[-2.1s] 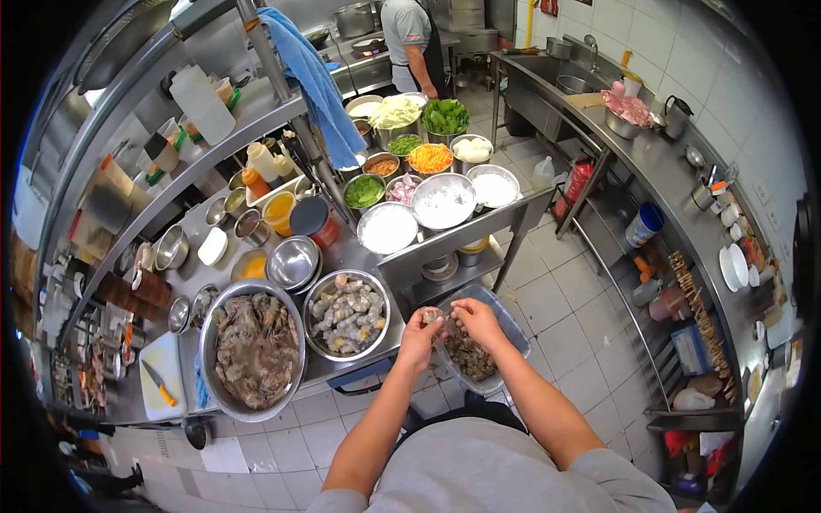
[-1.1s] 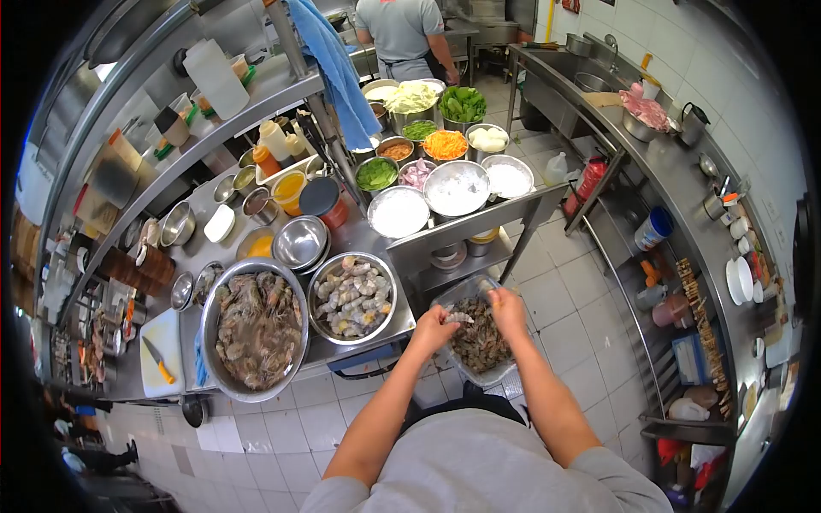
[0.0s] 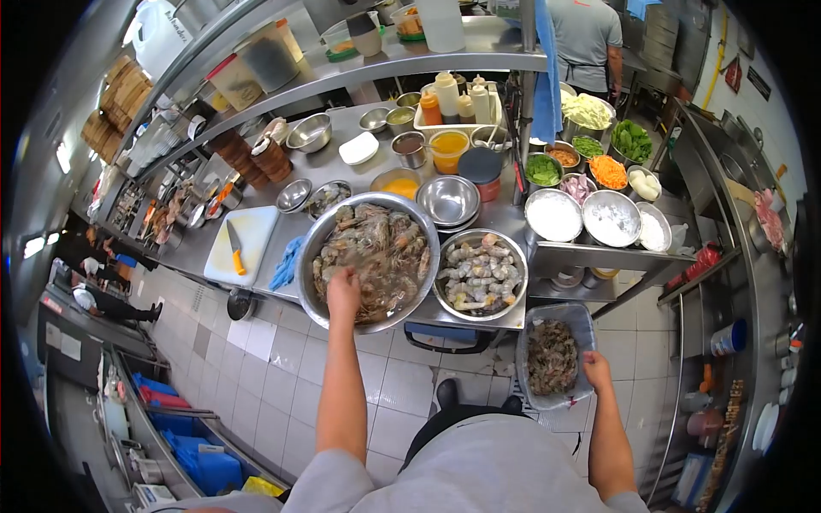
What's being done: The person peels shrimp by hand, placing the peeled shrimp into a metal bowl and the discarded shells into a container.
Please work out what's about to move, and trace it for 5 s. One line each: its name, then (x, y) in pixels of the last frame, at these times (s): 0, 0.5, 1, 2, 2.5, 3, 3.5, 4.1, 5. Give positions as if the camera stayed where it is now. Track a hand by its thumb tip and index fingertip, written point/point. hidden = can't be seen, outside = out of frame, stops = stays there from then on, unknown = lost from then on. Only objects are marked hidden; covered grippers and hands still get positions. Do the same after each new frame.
raw shrimp: hidden (365, 276) (547, 311) (578, 334) (571, 347) (572, 323) (574, 331) (560, 328) hidden
left hand: (355, 274)/(353, 266) (358, 262)/(359, 255) (541, 298)/(538, 283) (572, 340)/(579, 326) (567, 348)/(578, 332) (571, 322)/(574, 314) (568, 330)/(567, 323) (555, 332)/(553, 326) (368, 277)/(366, 269)
right hand: (585, 363)/(585, 350) (566, 342)/(565, 333) (548, 325)/(550, 306) (576, 335)/(576, 333) (596, 326)/(593, 322) (588, 332)/(584, 322) (581, 334)/(578, 338) (608, 329)/(598, 339) (579, 360)/(582, 348)

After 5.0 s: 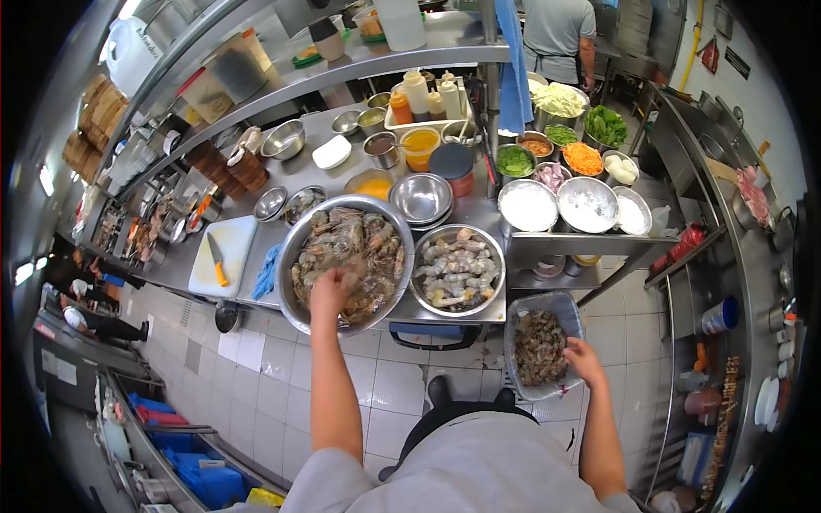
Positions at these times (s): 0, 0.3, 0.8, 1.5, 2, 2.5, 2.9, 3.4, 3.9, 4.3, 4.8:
raw shrimp: hidden hidden (355, 255) (565, 311) (565, 318) (575, 312) (579, 310) (555, 303) (562, 326) stops
left hand: (344, 280)/(342, 272) (352, 308)/(346, 299) (351, 262)/(347, 245) (549, 314)/(568, 290) (559, 323)/(563, 308) (571, 317)/(577, 301) (575, 321)/(589, 301) (560, 311)/(564, 298) (563, 317)/(561, 316) (559, 316)/(554, 314) (556, 320)/(554, 315)
right hand: (565, 349)/(567, 337) (559, 349)/(559, 339) (551, 327)/(556, 304) (561, 317)/(559, 321) (565, 322)/(565, 326) (570, 314)/(573, 310) (580, 308)/(570, 311) (579, 318)/(583, 302) (569, 319)/(569, 310) (560, 325)/(562, 313) (563, 326)/(563, 318)

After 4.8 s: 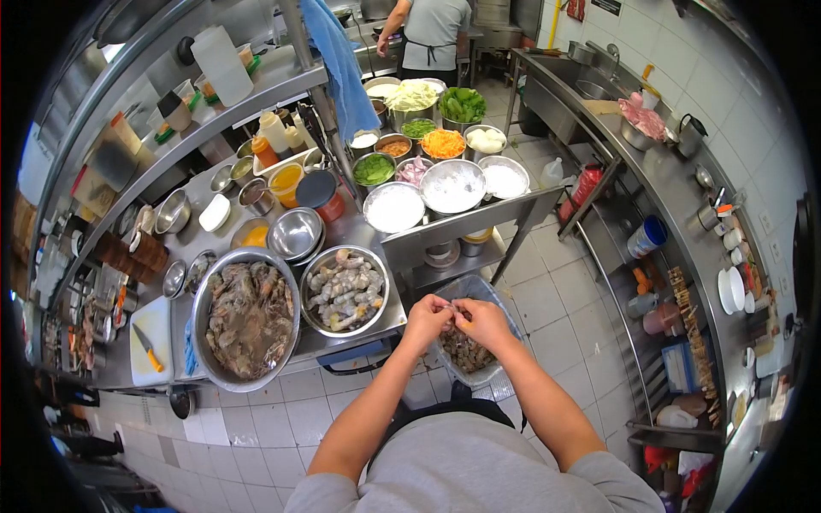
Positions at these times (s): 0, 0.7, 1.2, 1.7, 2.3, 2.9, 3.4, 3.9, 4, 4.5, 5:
raw shrimp: hidden hidden hidden hidden hidden hidden (239, 323) (408, 297) (426, 290) (452, 305) (451, 309)
left hand: (452, 306)/(448, 302) (440, 298)/(440, 292) (450, 310)/(448, 300) (442, 315)/(437, 308) (339, 288)/(337, 274) (228, 339)/(224, 328) (228, 320)/(227, 310) (393, 286)/(400, 276) (408, 291)/(414, 280) (438, 311)/(453, 289) (447, 316)/(445, 296)
right hand: (458, 310)/(456, 302) (481, 304)/(480, 298) (462, 309)/(462, 313) (473, 303)/(477, 303) (477, 331)/(474, 319) (474, 331)/(473, 322) (444, 317)/(441, 298) (419, 302)/(412, 290) (436, 296)/(429, 290) (449, 310)/(449, 318) (448, 312)/(454, 313)

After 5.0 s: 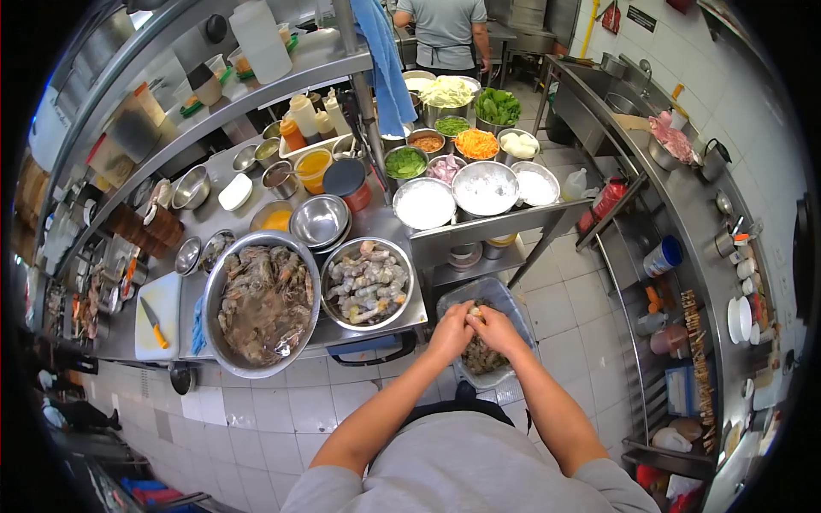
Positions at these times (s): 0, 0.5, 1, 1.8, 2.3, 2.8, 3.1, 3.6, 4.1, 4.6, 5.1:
raw shrimp: (475, 312) (478, 308) (472, 306) (480, 312) (467, 318) (478, 308) (476, 315) (465, 321) (470, 309) (472, 313) (457, 315)
left hand: (470, 319)/(469, 298) (473, 316)/(476, 299) (476, 315)/(482, 304) (482, 324)/(480, 302) (471, 329)/(476, 318) (478, 319)/(480, 303) (477, 328)/(485, 308) (465, 332)/(471, 320) (472, 312)/(471, 299) (469, 315)/(462, 305) (456, 324)/(455, 322)
right hand: (471, 314)/(477, 316) (479, 311)/(481, 309) (489, 307)/(489, 302) (487, 300)/(485, 300) (504, 298)/(503, 296) (483, 309)/(483, 304) (484, 308)/(482, 310) (505, 299)/(506, 295) (476, 320)/(468, 319) (481, 315)/(483, 323) (512, 305)/(515, 304)

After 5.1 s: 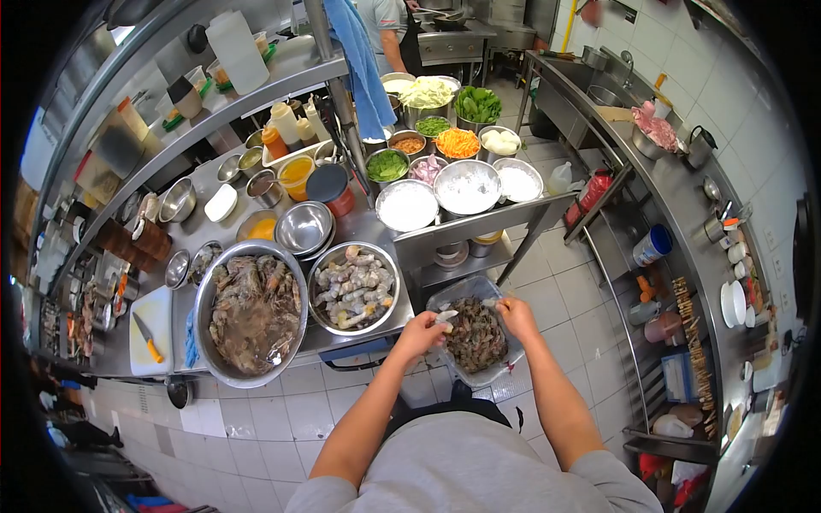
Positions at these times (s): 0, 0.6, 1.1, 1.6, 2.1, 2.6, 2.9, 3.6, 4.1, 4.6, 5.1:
raw shrimp: hidden hidden hidden hidden (238, 334) (333, 300) (410, 302) (462, 306) (464, 307) (451, 298) (458, 307)
left hand: (445, 324)/(443, 322) (338, 282)/(337, 264) (233, 353)/(229, 345) (245, 350)/(243, 346) (225, 333)/(225, 324) (320, 312)/(321, 297) (400, 311)/(401, 288) (456, 315)/(454, 297) (462, 317)/(469, 297) (461, 301)/(461, 290) (456, 310)/(451, 301)
right hand: (500, 302)/(504, 301) (476, 329)/(476, 312) (347, 327)/(351, 321) (262, 337)/(263, 333) (250, 342)/(245, 328) (339, 306)/(338, 299) (411, 305)/(411, 310) (456, 308)/(457, 310) (472, 304)/(471, 306) (481, 302)/(477, 290) (469, 304)/(471, 305)

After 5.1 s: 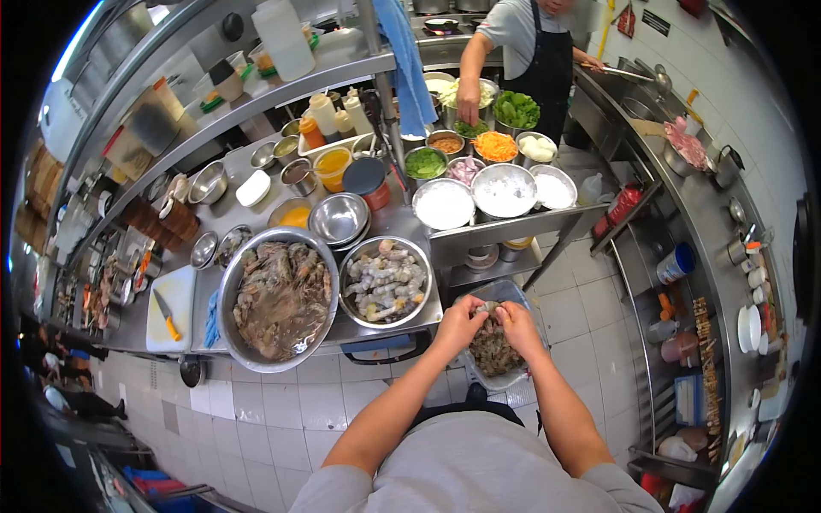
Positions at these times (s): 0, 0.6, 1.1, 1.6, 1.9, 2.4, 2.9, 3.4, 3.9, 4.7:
raw shrimp: hidden hidden hidden (261, 331) (290, 301) (470, 288) (505, 301) (508, 304) (507, 300) (490, 299)
left hand: (486, 311)/(481, 302) (328, 298)/(323, 287) (280, 347)/(275, 341) (258, 331)/(255, 322) (277, 294)/(271, 279) (450, 290)/(455, 277) (494, 306)/(502, 287) (503, 309)/(504, 293) (507, 310)/(516, 297) (497, 302)/(492, 288)
right hand: (499, 306)/(500, 307) (510, 324)/(514, 308) (501, 331)/(502, 320) (499, 328)/(499, 319) (454, 312)/(452, 293) (473, 296)/(469, 292) (502, 301)/(497, 309) (501, 304)/(505, 306) (513, 296)/(508, 299) (510, 308)/(507, 302)

